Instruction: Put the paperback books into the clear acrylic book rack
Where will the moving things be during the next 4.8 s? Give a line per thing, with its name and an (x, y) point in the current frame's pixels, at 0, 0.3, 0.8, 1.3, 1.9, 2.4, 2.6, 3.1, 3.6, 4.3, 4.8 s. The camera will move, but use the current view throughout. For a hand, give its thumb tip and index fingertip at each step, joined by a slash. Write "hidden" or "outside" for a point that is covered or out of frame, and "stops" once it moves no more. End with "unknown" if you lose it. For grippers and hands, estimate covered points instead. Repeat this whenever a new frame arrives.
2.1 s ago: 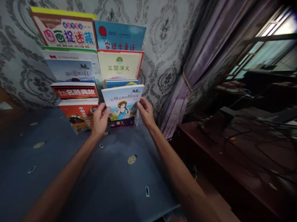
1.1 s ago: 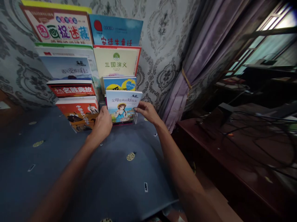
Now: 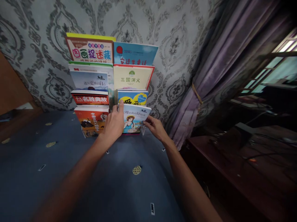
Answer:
left hand: (121, 113)/(123, 99) (121, 117)/(122, 103) (121, 114)/(121, 102) (122, 116)/(122, 103) (122, 121)/(115, 109) (121, 121)/(116, 107) (118, 122)/(120, 103) (119, 118)/(119, 103) (120, 118)/(119, 102) (115, 130)/(117, 126) (116, 130)/(118, 126)
right hand: (143, 122)/(140, 120) (142, 123)/(140, 122) (140, 120)/(139, 120) (140, 119)/(141, 122) (139, 115)/(139, 114) (140, 114)/(140, 115) (140, 113)/(141, 115) (142, 108)/(141, 113) (142, 107)/(145, 116) (143, 115)/(140, 121) (142, 108)/(142, 117)

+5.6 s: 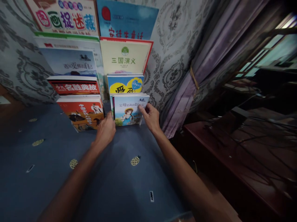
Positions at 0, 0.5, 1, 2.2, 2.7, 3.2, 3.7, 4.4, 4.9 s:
left hand: (113, 121)/(114, 113) (112, 122)/(112, 110) (113, 121)/(112, 108) (110, 105)/(114, 95) (112, 119)/(109, 108) (113, 120)/(114, 116) (114, 113)/(113, 109) (114, 106)/(114, 104) (117, 101)/(117, 97)
right hand: (139, 105)/(141, 111) (140, 107)/(141, 107) (137, 110)/(138, 116) (138, 114)/(137, 110) (136, 116)/(139, 114) (135, 116)/(137, 114) (137, 116)/(137, 112) stops

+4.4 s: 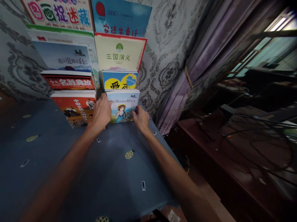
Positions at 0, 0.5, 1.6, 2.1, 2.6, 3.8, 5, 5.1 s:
left hand: (110, 102)/(110, 100) (112, 97)/(112, 93) (107, 121)/(107, 116) (108, 121)/(107, 114) (109, 121)/(108, 113) (109, 119)/(103, 103) (111, 118)/(108, 109) (111, 118)/(109, 109)
right hand: (133, 112)/(133, 109) (131, 111)/(132, 109) (132, 110)/(132, 107) (130, 102)/(137, 85) (125, 98)/(117, 91) unknown

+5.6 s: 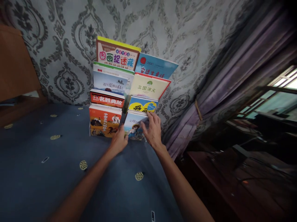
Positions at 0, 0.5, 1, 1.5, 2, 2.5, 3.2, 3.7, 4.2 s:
left hand: (126, 136)/(126, 124) (129, 136)/(124, 122) (128, 135)/(124, 121) (129, 134)/(125, 121) (125, 138)/(126, 133) (123, 138)/(125, 135) (125, 138)/(126, 134) (125, 140)/(124, 132) (128, 128)/(130, 120)
right hand: (142, 121)/(145, 112) (142, 122)/(146, 113) (140, 122)/(143, 113) (127, 118)/(124, 112) (137, 122)/(136, 112) (149, 131)/(155, 122) (137, 114)/(138, 112) (135, 112)/(137, 110) (140, 104)/(139, 99)

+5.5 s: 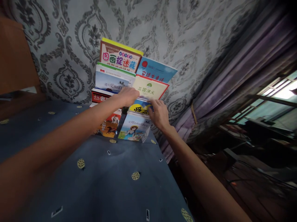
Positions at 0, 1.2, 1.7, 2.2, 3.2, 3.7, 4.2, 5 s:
left hand: (133, 102)/(135, 98) (130, 104)/(136, 99) (132, 105)/(137, 100) (130, 104)/(136, 100) (128, 136)/(126, 120) (128, 134)/(125, 122) unknown
right hand: (149, 108)/(146, 102) (129, 113)/(136, 118) (127, 118)/(138, 120) unknown

